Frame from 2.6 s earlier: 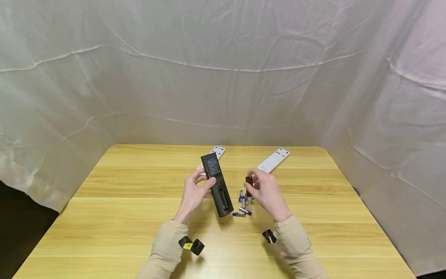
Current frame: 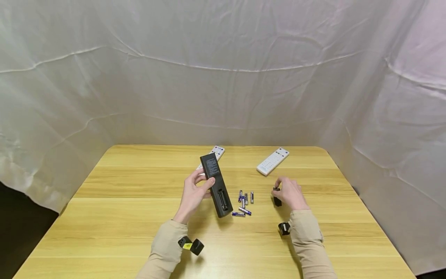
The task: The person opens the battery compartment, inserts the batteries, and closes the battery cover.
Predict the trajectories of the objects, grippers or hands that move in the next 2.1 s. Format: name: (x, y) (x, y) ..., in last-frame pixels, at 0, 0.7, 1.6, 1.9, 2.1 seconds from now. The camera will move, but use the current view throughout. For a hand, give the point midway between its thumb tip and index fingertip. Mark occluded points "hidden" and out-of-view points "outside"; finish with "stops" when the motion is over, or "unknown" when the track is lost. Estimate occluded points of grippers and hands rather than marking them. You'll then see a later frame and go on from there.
right hand: (276, 191) (277, 194) (275, 196) (271, 192) (264, 192)

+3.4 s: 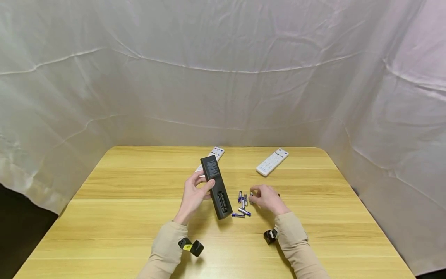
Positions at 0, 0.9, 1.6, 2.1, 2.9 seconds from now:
blue and silver battery: (252, 196) (253, 194) (254, 194) (252, 192) (238, 186)
right hand: (251, 195) (253, 197) (254, 197) (252, 194) (238, 187)

